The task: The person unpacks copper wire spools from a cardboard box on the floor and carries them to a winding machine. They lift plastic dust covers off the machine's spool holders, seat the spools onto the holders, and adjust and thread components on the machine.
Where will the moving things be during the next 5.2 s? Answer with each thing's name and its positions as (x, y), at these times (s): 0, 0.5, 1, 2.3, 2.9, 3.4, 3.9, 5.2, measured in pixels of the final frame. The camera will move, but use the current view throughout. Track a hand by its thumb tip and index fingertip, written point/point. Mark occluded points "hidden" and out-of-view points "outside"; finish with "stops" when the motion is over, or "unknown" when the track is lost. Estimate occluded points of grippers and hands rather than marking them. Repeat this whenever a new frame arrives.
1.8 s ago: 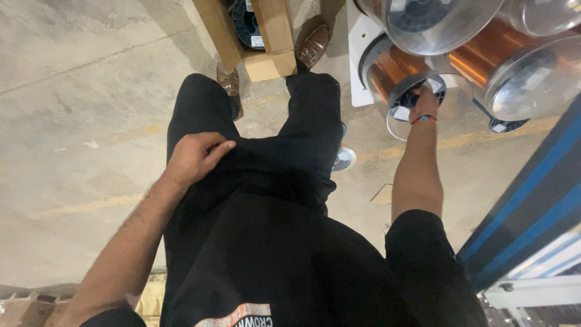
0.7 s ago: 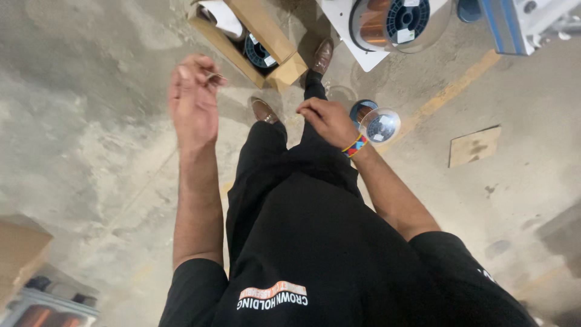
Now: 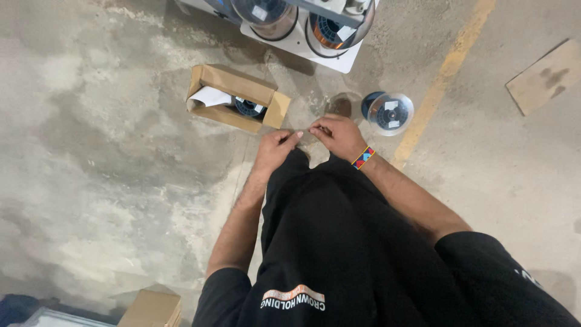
clear round plastic lid: (391, 114) (391, 114) (391, 114) (393, 120) (376, 82) (322, 87) (334, 63) (315, 54)
thin copper wire strand: (306, 132) hidden hidden hidden hidden hidden (340, 70) hidden
left hand: (300, 135)/(292, 143) (283, 131)/(275, 132) (248, 119)/(245, 118) (359, 131)/(375, 126) (360, 87)/(368, 75) (293, 72)/(296, 56) (306, 66)/(298, 49) (284, 60)/(275, 45)
right hand: (313, 132)/(314, 129) (324, 131)/(324, 128) (327, 134)/(328, 132) (332, 86)/(334, 82) (347, 81)/(349, 77) (377, 62)/(376, 59) (344, 76)/(346, 74) (339, 84)/(341, 63)

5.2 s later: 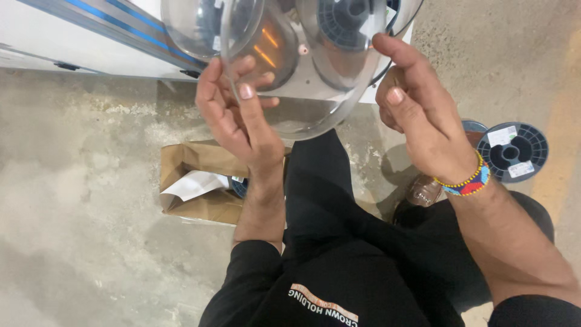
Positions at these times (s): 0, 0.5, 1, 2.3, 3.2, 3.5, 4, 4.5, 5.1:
clear round plastic lid: (304, 53) (349, 63) (346, 66) (399, 77) (411, 48) (369, 60) outside outside outside
left hand: (241, 86)/(214, 61) (294, 97)/(264, 72) (288, 97)/(258, 72) (410, 134)/(362, 99) (364, 59)/(377, 48) (347, 68)/(360, 62) (186, 136)/(190, 130) (131, 187)/(137, 183) (174, 168)/(181, 165)
right hand: (384, 104)/(376, 58) (409, 84)/(421, 30) (420, 83)/(428, 38) (410, 67)/(431, 31) (397, 79)/(389, 33) (349, 166)/(360, 75) outside outside outside

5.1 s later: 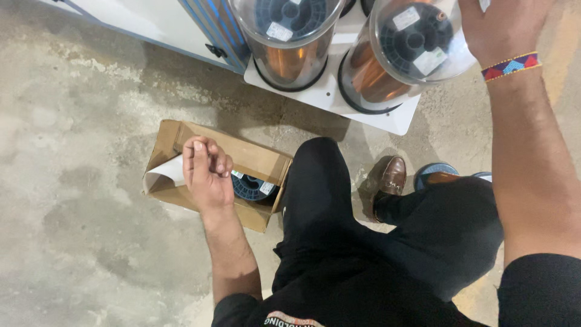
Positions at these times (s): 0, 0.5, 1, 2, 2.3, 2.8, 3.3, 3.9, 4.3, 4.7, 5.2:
clear round plastic lid: (434, 25) (446, 34) (445, 16) (442, 19) (442, 19) (450, 15) (440, 13) stops
thin copper wire strand: hidden hidden hidden (296, 152) (301, 145) (310, 130) (320, 113) (361, 70) (353, 72) (347, 56) (378, 46)
left hand: (195, 146)/(203, 144) (232, 137)/(238, 136) (259, 139)/(263, 137) (286, 153)/(280, 165) (274, 167)/(262, 156) outside (313, 123)/(321, 120) (351, 85)/(356, 67) (343, 64)/(357, 55) (317, 51)/(330, 41) (306, 41)/(317, 32)
right hand: (473, 5)/outside (377, 45)/(382, 29) (378, 25)/outside (310, 157)/(309, 151) (316, 135)/(315, 129) (344, 128)/(343, 116) (337, 113)/(332, 105) (366, 76)/(364, 71) (359, 82)/(358, 74) (359, 86)/(369, 63) (435, 57)/(431, 63)

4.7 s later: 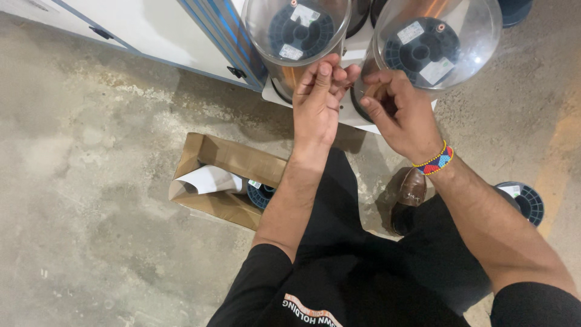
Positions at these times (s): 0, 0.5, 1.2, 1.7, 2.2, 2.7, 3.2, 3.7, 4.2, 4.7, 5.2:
thin copper wire strand: (350, 73) (376, 63) (388, 77) (390, 80) (382, 77) (380, 70) (397, 58) (405, 60) (455, 44) hidden hidden
left hand: (323, 70)/(334, 61) (311, 62)/(321, 53) (382, 84)/(389, 71) (381, 80)/(391, 74) (364, 72)/(378, 63) (367, 69)/(376, 59) (401, 73)/(403, 65) (409, 78)/(414, 67) (426, 71)/(435, 58) (502, 40)/(491, 59) outside
right hand: (361, 100)/(370, 78) (429, 70)/(427, 75) (398, 87)/(398, 86) (394, 87)/(395, 88) (391, 89)/(389, 88) (384, 94)/(389, 77) (407, 56)/(408, 49) (414, 55)/(417, 50) (489, 16)/(479, 29) outside outside

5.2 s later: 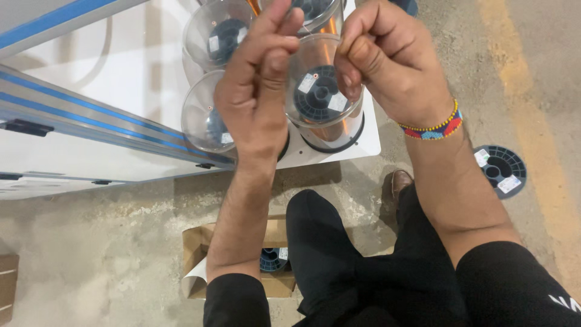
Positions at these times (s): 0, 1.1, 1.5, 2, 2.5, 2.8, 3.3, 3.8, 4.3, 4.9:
thin copper wire strand: hidden (288, 76) (283, 83) (283, 81) (271, 77) (272, 86) (287, 72) (326, 59) (273, 70) (299, 101)
left hand: (278, 46)/(293, 41) (277, 85)/(281, 82) (278, 87)/(279, 85) (285, 91)/(282, 92) (270, 81)/(267, 84) (266, 83)/(262, 84) (264, 85)/(254, 65) (275, 106)/(262, 71) (229, 90)/(252, 84) (287, 112)/(293, 110)
right hand: (359, 44)/(355, 56) (296, 78)/(310, 68) (285, 89)/(285, 67) (291, 78)/(281, 71) (297, 91)/(298, 60) (285, 106)/(293, 78) (324, 69)/(327, 68) (342, 47)/(341, 48) (313, 63)/(315, 58) (307, 94)/(292, 83)

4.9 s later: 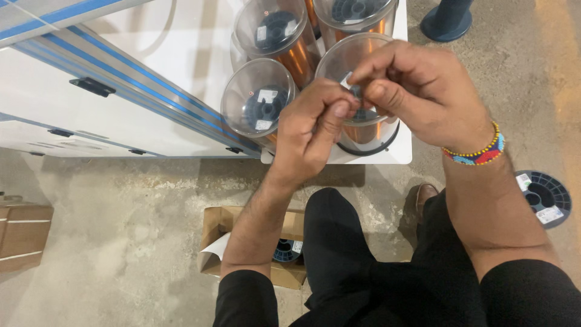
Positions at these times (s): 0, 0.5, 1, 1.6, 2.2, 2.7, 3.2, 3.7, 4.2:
thin copper wire strand: (356, 94) (342, 88) (342, 85) (339, 88) (334, 81) (330, 78) (330, 81) (343, 87) (331, 87)
left hand: (341, 104)/(347, 102) (322, 91)/(333, 87) (326, 96)/(335, 90) (335, 96)/(330, 87) (324, 85)/(321, 82) (328, 93)/(326, 88) (326, 90)/(325, 87) (338, 100)/(334, 96) (328, 96)/(325, 95)
right hand: (367, 86)/(352, 75) (354, 89)/(349, 89) (350, 82)/(368, 76) (349, 85)/(352, 73) (344, 89)/(362, 72) (355, 75)/(346, 71) (352, 86)/(344, 80) (353, 76)/(358, 81) (345, 97)/(334, 79)

